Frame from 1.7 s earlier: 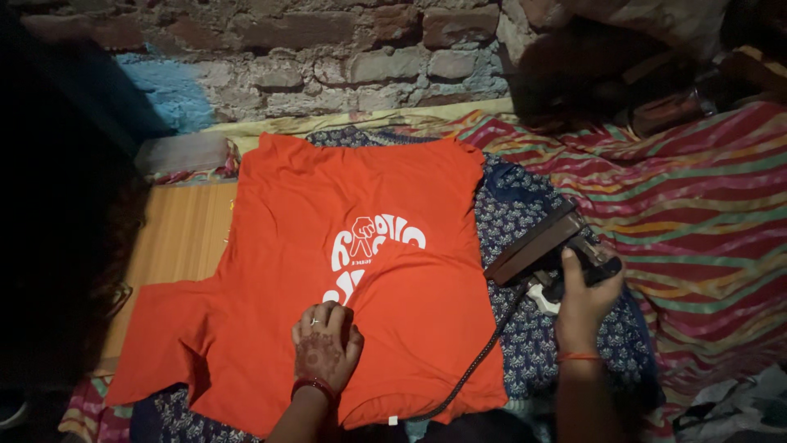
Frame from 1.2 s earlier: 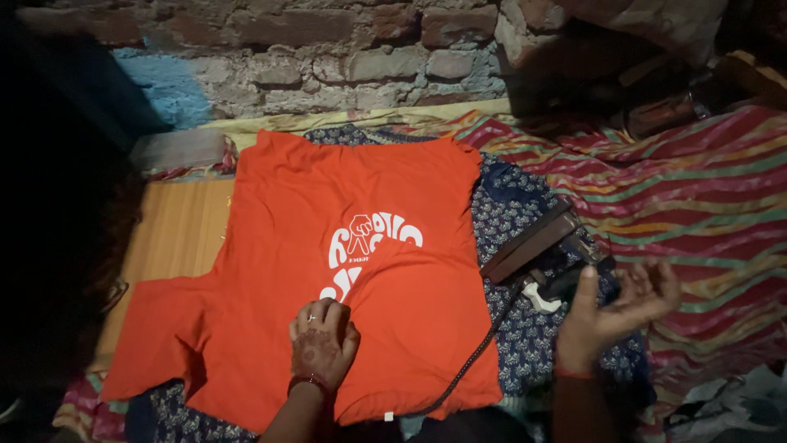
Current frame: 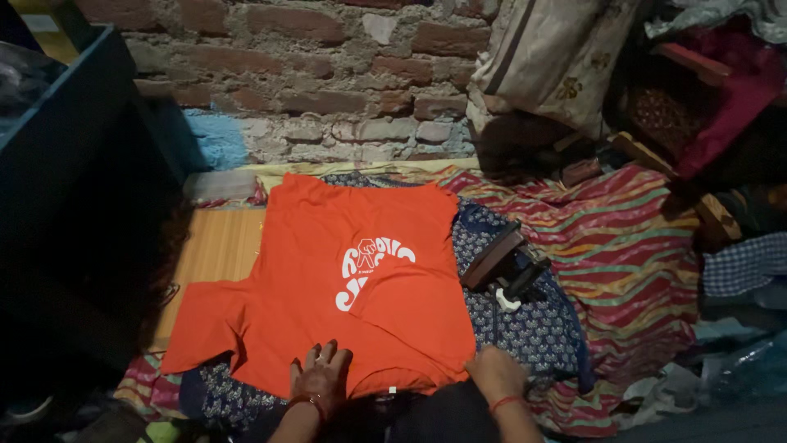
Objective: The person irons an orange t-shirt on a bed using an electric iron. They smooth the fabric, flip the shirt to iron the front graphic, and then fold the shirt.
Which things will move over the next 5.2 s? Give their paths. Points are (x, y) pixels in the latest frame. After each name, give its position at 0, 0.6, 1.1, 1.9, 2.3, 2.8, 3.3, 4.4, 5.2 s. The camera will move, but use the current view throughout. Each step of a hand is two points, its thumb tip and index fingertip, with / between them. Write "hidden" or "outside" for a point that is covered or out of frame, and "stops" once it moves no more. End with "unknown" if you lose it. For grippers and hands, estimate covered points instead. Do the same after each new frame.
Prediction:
orange t-shirt: (344, 285) (344, 285) (342, 285) (355, 277) (354, 277) (358, 289) (354, 283) (335, 254) (364, 277)
left hand: (341, 379)/(347, 356) (356, 387)/(343, 349) (224, 351)/(199, 357) (285, 335)/(290, 313) (290, 337)/(280, 318) (267, 345)/(265, 330) (68, 163)/(84, 130) outside outside
right hand: (467, 360)/(482, 357) (402, 338)/(408, 335) (390, 344)/(390, 328) (366, 334)/(362, 318) (377, 320)/(364, 307) (418, 311)/(423, 310) (586, 89)/(589, 93) outside (773, 161)/(760, 163)

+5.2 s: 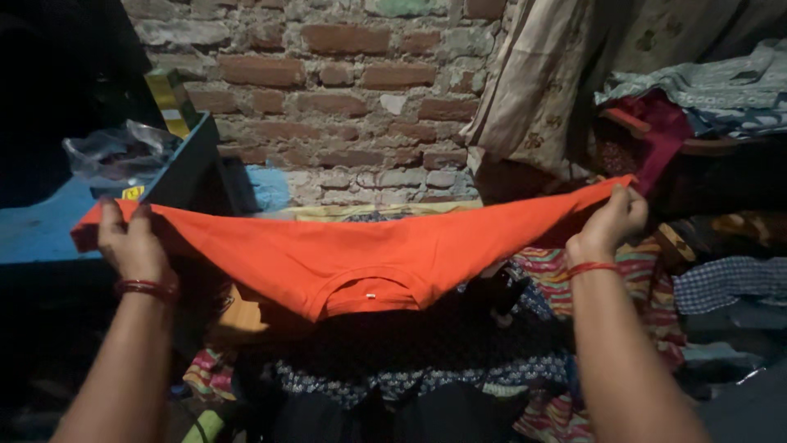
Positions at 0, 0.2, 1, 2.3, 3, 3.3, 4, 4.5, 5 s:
orange t-shirt: (366, 261) (366, 282) (355, 310) (353, 317) (350, 309) (360, 296) (507, 188) (690, 222) (714, 194)
left hand: (147, 207)/(109, 194) (175, 236)/(138, 225) (232, 284)/(201, 281) (331, 366)/(335, 352) (312, 330)/(313, 322) (304, 264)/(301, 256) (423, 36)/(427, 11) (651, 16)/outside (688, 52)/(700, 40)
right hand: (620, 187)/(615, 189) (591, 216)/(590, 217) (502, 269)/(504, 267) (399, 353)/(396, 343) (405, 282)/(407, 278) (426, 245)/(424, 241) (730, 43)/(735, 28) outside outside

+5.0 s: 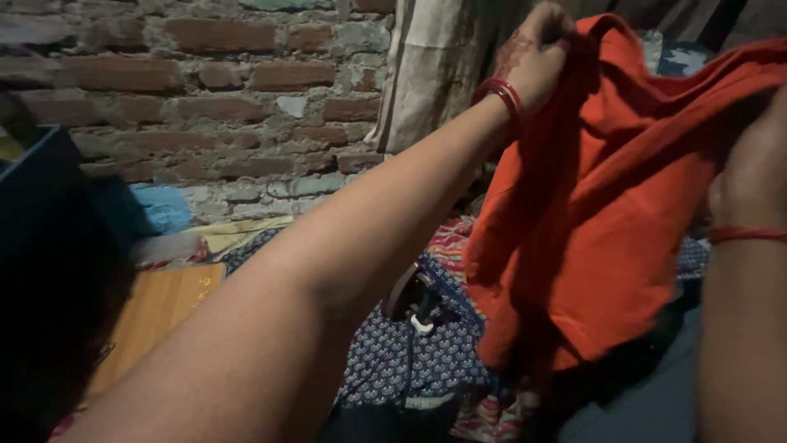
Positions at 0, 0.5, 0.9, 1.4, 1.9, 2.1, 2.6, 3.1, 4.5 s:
orange t-shirt: (596, 197) (520, 264) (514, 260) (504, 306) (502, 294) stops
pale green patterned garment: (577, 71) (577, 71) (577, 71) (577, 71) (577, 71) (577, 71) (545, 81) (393, 80) (139, 343)
left hand: (558, 42)/(567, 29) (489, 183)/(499, 181) (487, 185)/(496, 152) (485, 242)/(490, 206) (426, 296)/(429, 268) (384, 287)/(388, 258) (339, 284)/(340, 255) (321, 250)/(305, 215) (30, 291)/(35, 269)
right hand: (751, 85)/(752, 76) (600, 208)/(608, 209) (601, 221)/(607, 222) (544, 277)/(551, 274) (609, 127)/(613, 133) (563, 99)/(569, 98) (553, 104)/(567, 63) outside (218, 228)/(233, 184)

